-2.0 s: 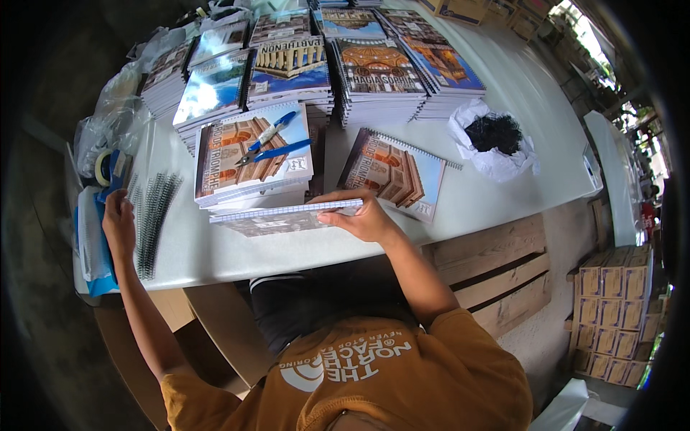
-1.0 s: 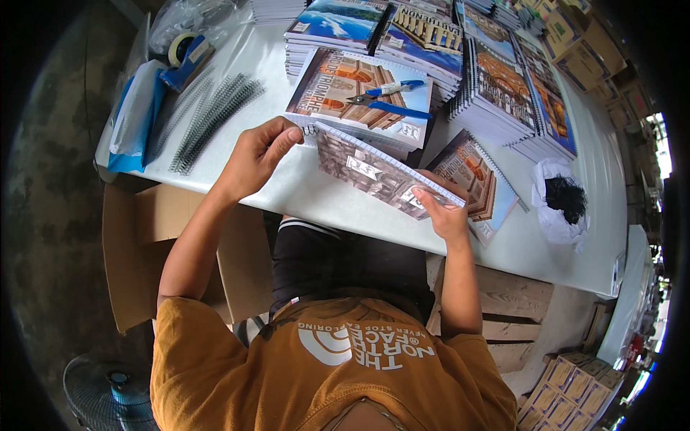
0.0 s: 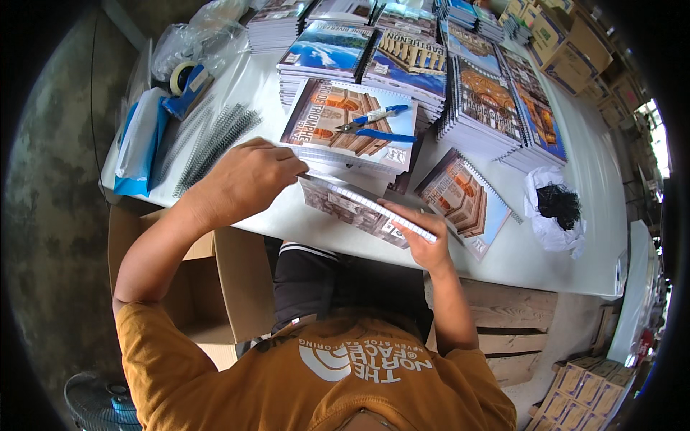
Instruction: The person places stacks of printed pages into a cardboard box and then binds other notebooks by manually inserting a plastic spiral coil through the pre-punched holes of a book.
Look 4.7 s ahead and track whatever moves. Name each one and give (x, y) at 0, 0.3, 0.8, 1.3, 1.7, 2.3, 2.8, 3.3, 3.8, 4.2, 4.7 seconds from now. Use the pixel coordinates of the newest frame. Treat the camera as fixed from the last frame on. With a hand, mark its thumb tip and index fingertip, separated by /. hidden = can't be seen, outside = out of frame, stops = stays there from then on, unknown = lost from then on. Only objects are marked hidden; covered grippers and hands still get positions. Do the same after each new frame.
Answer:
Arc de Triomphe notebook: (358, 210) (350, 215) (337, 227) (331, 235) (350, 217) (356, 210) (338, 230) (351, 242) (342, 240) (324, 234) (338, 234)
black spiral coil: (303, 173) (294, 177) (257, 181) (253, 190) (288, 185) (279, 166) (264, 185) (276, 193) (268, 187) (291, 209) (296, 196)
left hand: (290, 184)/(298, 160) (291, 182)/(293, 162) (316, 258)/(286, 195) (309, 258)/(261, 191) (283, 198)/(277, 185) (289, 185)/(291, 164) (315, 253)/(287, 191) (325, 269)/(292, 206) (336, 279)/(307, 213) (336, 290)/(306, 232) (344, 298)/(334, 239)
right hand: (394, 225)/(387, 204) (391, 230)/(381, 211) (376, 238)/(367, 223) (366, 244)/(359, 230) (394, 223)/(388, 208) (395, 220)/(391, 201) (375, 241)/(367, 226) (362, 245)/(357, 230) (357, 245)/(351, 228) (350, 249)/(347, 230) (346, 247)/(345, 225)

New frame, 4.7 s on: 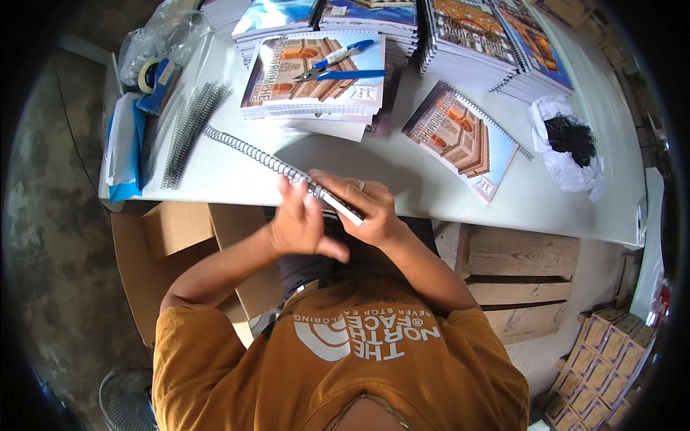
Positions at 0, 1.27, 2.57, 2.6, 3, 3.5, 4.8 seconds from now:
Arc de Triomphe notebook: (313, 191) (448, 194) (397, 236) (417, 217) (472, 148) (479, 142) (467, 140)
black spiral coil: (264, 158) (438, 178) (415, 190) (420, 188) (455, 176) (466, 171) (466, 174)
left hand: (337, 259)/(308, 196) (345, 279)/(357, 239) (395, 189)/(390, 160) (402, 178)/(392, 125) (436, 136)/(431, 100) (432, 161)/(434, 121) (311, 96)/(309, 84)
right hand: (327, 203)/(316, 179) (335, 288)/(324, 238) (435, 200)/(444, 186) (467, 192)/(475, 180) (482, 201)/(511, 197) (483, 195)/(512, 182) (374, 120)/(385, 94)

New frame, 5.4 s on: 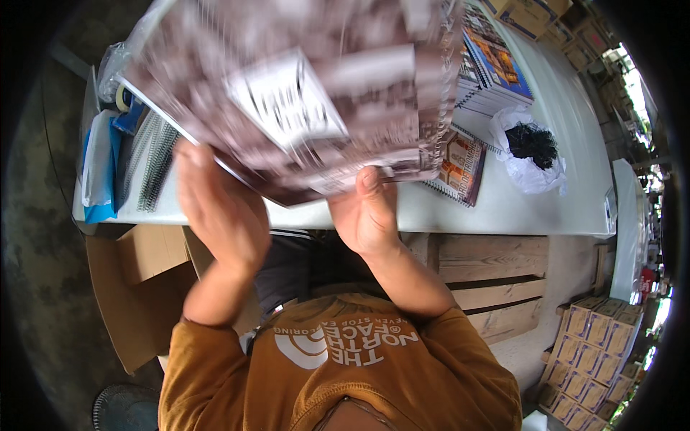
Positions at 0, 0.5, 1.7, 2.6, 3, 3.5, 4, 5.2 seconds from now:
Arc de Triomphe notebook: (307, 97) (316, 197) (306, 181) (303, 193) (298, 203) (294, 197) (297, 196) (331, 175)
black spiral coil: hidden hidden (232, 163) (208, 175) (170, 221) (219, 173) (215, 173) (211, 207)
left hand: (197, 151)/(195, 119) (259, 209)/(261, 196) (219, 168)/(226, 175) (220, 184)/(226, 161) (212, 184)/(227, 185) (219, 182)/(218, 159) (226, 174)/(222, 156) (177, 145)/(195, 148)
right hand: (358, 172)/(360, 129) (346, 202)/(353, 188) (351, 190)/(348, 168) (344, 199)/(334, 180) (344, 206)/(330, 190) (341, 202)/(327, 186) (342, 208)/(329, 190) (377, 185)/(370, 169)

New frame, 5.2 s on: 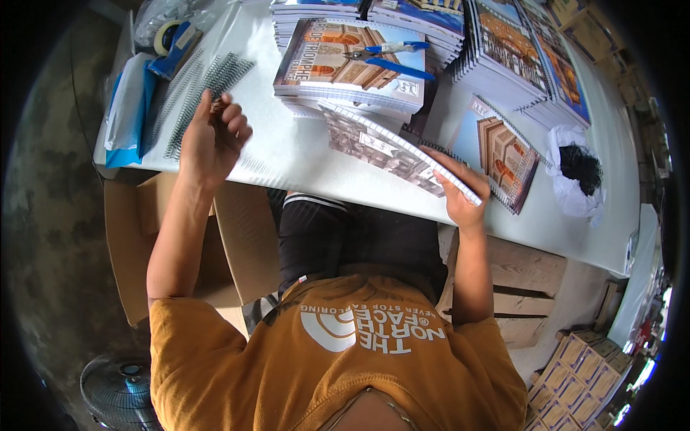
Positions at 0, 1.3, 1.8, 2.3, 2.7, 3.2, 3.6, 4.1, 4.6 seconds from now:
Arc de Triomphe notebook: (390, 151) (399, 145) (397, 147) (399, 146) (397, 143) (397, 143) (389, 151) (387, 154) (376, 162)
black spiral coil: (250, 164) (329, 101) (268, 147) (282, 138) (275, 133) (322, 93) (263, 150) (314, 105) (304, 113)
left hand: (221, 93)/(241, 99) (322, 94)/(318, 117) (321, 76)/(314, 113) (229, 72)/(239, 74) (308, 153)/(313, 137) (313, 100)/(309, 105) (309, 95)/(306, 102) (311, 120)/(315, 101) (296, 122)/(306, 101)
right hand: (435, 171)/(432, 152) (442, 171)/(445, 150) (441, 171)/(440, 152) (440, 169)/(443, 148) (440, 167)/(441, 147) (439, 169)/(441, 147) (435, 176)/(433, 155) (426, 179)/(424, 158) (417, 185)/(413, 163)

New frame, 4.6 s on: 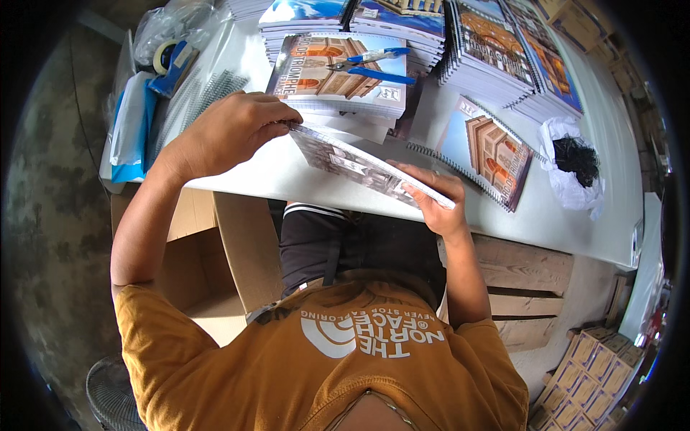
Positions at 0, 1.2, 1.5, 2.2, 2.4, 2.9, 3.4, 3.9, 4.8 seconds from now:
Arc de Triomphe notebook: (363, 168) (349, 184) (355, 172) (355, 172) (357, 178) (335, 193) (341, 192) (355, 192) (356, 191)
black spiral coil: (291, 125) (242, 134) (279, 137) (197, 161) (279, 146) (275, 160) (249, 147) (273, 144) hidden
left hand: (284, 134)/(293, 114) (319, 200)/(275, 148) (284, 150)/(292, 131) (296, 144)/(294, 133) (296, 160)/(294, 135) (319, 205)/(251, 130) (285, 198)/(194, 140) (337, 231)/(291, 167) (362, 174)/(318, 120)
right hand: (405, 188)/(399, 167) (390, 190)/(379, 172) (395, 181)/(388, 164) (395, 183)/(387, 165) (396, 185)/(386, 168) (371, 203)/(366, 184) (363, 199)/(359, 178) (367, 198)/(364, 177) (361, 192)/(349, 169)

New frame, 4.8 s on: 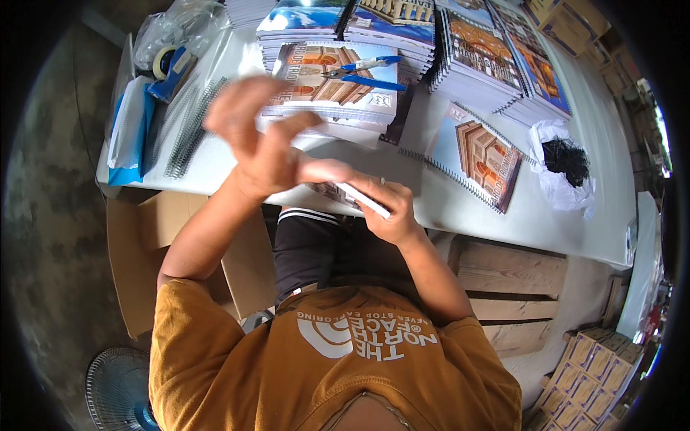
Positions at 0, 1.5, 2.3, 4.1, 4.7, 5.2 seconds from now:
Arc de Triomphe notebook: (347, 194) (331, 169) (413, 210) (478, 152) stops
black spiral coil: hidden (304, 145) (420, 191) (459, 177) stops
Arc de Triomphe notebook: (335, 79) (335, 79) (335, 79) (336, 74) (346, 17) (341, 176)
left hand: (352, 176)/(310, 125) (374, 280)/(341, 188) (387, 172)/(394, 155) (341, 113)/(347, 92) (306, 19)/(304, 5) (293, 181)/(291, 153)
right hand: (352, 195)/(340, 172) (347, 237)/(342, 181) (409, 193)/(425, 185) (394, 153)/(404, 125) (374, 152)/(395, 116) (374, 191)/(372, 180)

